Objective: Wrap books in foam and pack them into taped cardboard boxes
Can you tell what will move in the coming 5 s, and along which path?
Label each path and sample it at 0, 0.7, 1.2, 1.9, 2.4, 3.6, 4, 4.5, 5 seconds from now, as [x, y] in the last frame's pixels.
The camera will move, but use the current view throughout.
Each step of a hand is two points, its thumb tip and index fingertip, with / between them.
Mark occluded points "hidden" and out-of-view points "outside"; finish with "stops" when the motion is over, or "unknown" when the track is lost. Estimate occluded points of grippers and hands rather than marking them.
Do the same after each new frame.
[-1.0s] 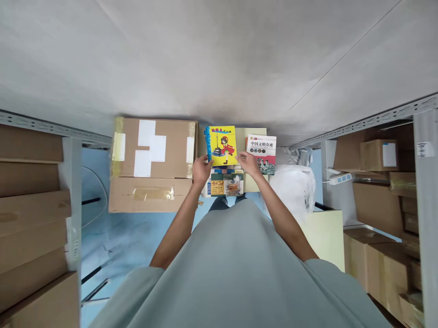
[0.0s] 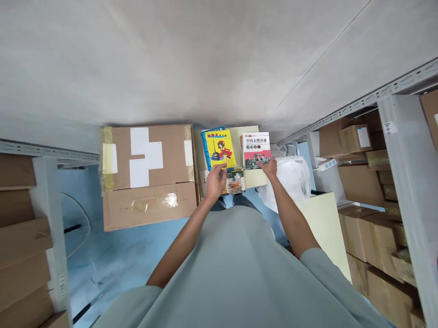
pink and white book: [261, 152] [270, 155] [349, 221] [398, 276] [397, 284] [389, 280] [400, 288] [417, 307] [412, 296]
left hand: [224, 170]/[227, 165] [253, 176]/[250, 171] [334, 227]/[324, 216] [392, 283]/[374, 268] [391, 277]/[379, 257] [375, 282]/[370, 269] [389, 272]/[377, 255] [413, 284]/[398, 274] [397, 276]/[387, 263]

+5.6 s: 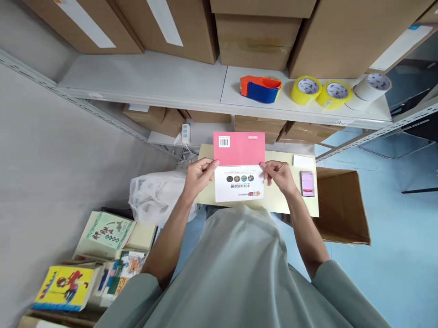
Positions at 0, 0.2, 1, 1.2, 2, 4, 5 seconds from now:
pink and white book: [240, 167] [239, 164] [226, 177] [220, 168] [215, 162] stops
white foam sheet: hidden hidden hidden hidden hidden [135, 112] [255, 166]
left hand: [223, 162]/[216, 170] [221, 162]/[217, 167] [211, 183]/[215, 177] [203, 175]/[207, 167] [164, 204]/[173, 195] [142, 174]/[146, 167] [220, 178]/[226, 170]
right hand: [261, 163]/[262, 174] [260, 163]/[259, 171] [236, 178]/[238, 176] [231, 170]/[231, 169] [204, 184]/[206, 186] [230, 71]/[212, 114] [315, 179]/[317, 182]

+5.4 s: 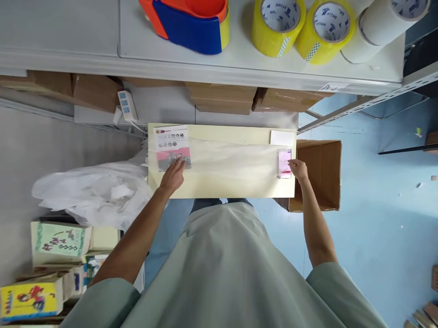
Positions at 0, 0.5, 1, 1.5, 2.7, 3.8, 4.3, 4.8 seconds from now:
pink and white book: [172, 148] [172, 148] [172, 148] [172, 148] [169, 149] [188, 124] [243, 168] [239, 163]
white foam sheet: [220, 158] [218, 157] [216, 158] [214, 158] [213, 163] stops
left hand: [182, 175]/[185, 161] [226, 164]/[225, 148] [218, 165]/[211, 147] [218, 163]/[213, 148] [171, 149]/[164, 138] [174, 131]/[168, 131] [237, 152]/[229, 151] [231, 148]/[225, 147]
right hand: [288, 160]/[287, 162] [226, 164]/[229, 151] [238, 170]/[246, 156] [238, 162]/[245, 148] [190, 176]/[192, 163] [198, 170]/[208, 153] [253, 175]/[253, 175] [250, 173]/[250, 173]

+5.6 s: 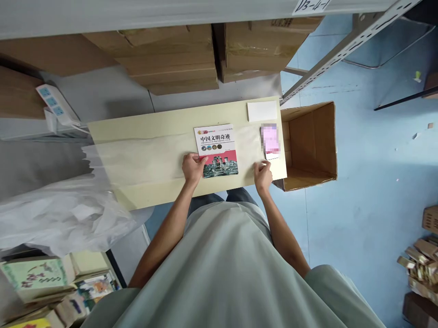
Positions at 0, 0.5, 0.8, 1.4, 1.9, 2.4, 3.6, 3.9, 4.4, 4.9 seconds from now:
pink and white book: [217, 150] [218, 150] [218, 150] [218, 149] [217, 151] [211, 150] [183, 161] [177, 159] [192, 155] [232, 151]
white foam sheet: [174, 157] [171, 158] [168, 159] [164, 158] [163, 158] [149, 158] [140, 167] [136, 166] [156, 164] [198, 161]
left hand: [206, 158]/[199, 157] [206, 157]/[199, 156] [206, 158]/[199, 155] [217, 165]/[208, 160] [216, 164]/[216, 162] [222, 171]/[223, 163] [184, 179]/[186, 185] [164, 177]/[159, 172] [175, 168]/[177, 155] [217, 164]/[219, 151]
right hand: [257, 163]/[260, 164] [258, 163]/[258, 166] [234, 165]/[234, 166] [226, 162]/[223, 157] [226, 131]/[232, 139] [220, 129]/[222, 118] [164, 151]/[162, 144] [174, 148]/[170, 132] [206, 158]/[213, 151] [246, 153]/[249, 152]

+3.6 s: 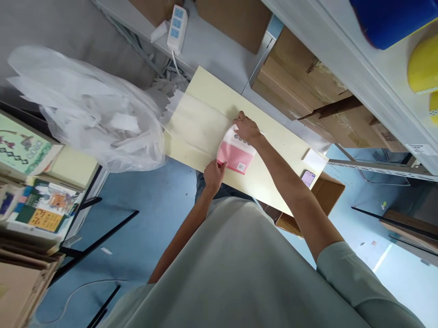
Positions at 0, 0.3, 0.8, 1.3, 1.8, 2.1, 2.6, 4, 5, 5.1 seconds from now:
pink and white book: [237, 149] [237, 146] [248, 151] [281, 171] [258, 159] [250, 159] [257, 165] [248, 163] [209, 114] [209, 113]
white foam sheet: [209, 129] [210, 128] [223, 138] [257, 161] [247, 157] [243, 158] [252, 164] [248, 164] [209, 115] [208, 114]
left hand: [226, 162]/[221, 168] [216, 150]/[213, 142] [228, 150]/[235, 141] [259, 171]/[265, 163] [232, 168]/[237, 148] [228, 163]/[235, 148] [236, 170]/[245, 151] [228, 162]/[231, 153] [186, 116]/[193, 107] [187, 118]/[193, 108]
right hand: [230, 132]/[231, 125] [244, 137]/[250, 124] [260, 162]/[261, 159] [295, 182]/[293, 181] [246, 166]/[244, 161] [234, 164]/[231, 159] [268, 174]/[266, 172] [253, 173]/[259, 167] [221, 131]/[225, 123] [220, 131]/[225, 124]

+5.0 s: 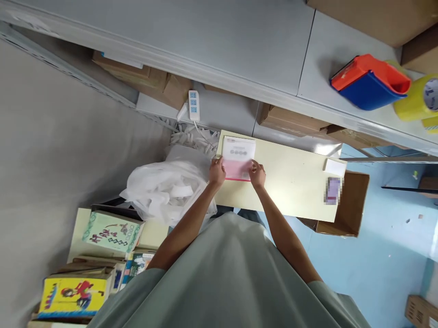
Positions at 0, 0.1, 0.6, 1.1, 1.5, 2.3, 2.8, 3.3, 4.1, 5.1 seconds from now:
flattened cardboard box with white labels: outside outside outside outside outside outside outside outside [277, 227] [314, 181]
left hand: [221, 167]/[223, 157] [223, 169]/[224, 159] [191, 225]/[196, 209] outside outside outside outside unknown
right hand: [250, 168]/[250, 160] [251, 169]/[251, 161] [245, 208]/[244, 194] [190, 321]/[190, 296] outside outside outside outside [355, 276]/[342, 249] [368, 206]/[361, 199]

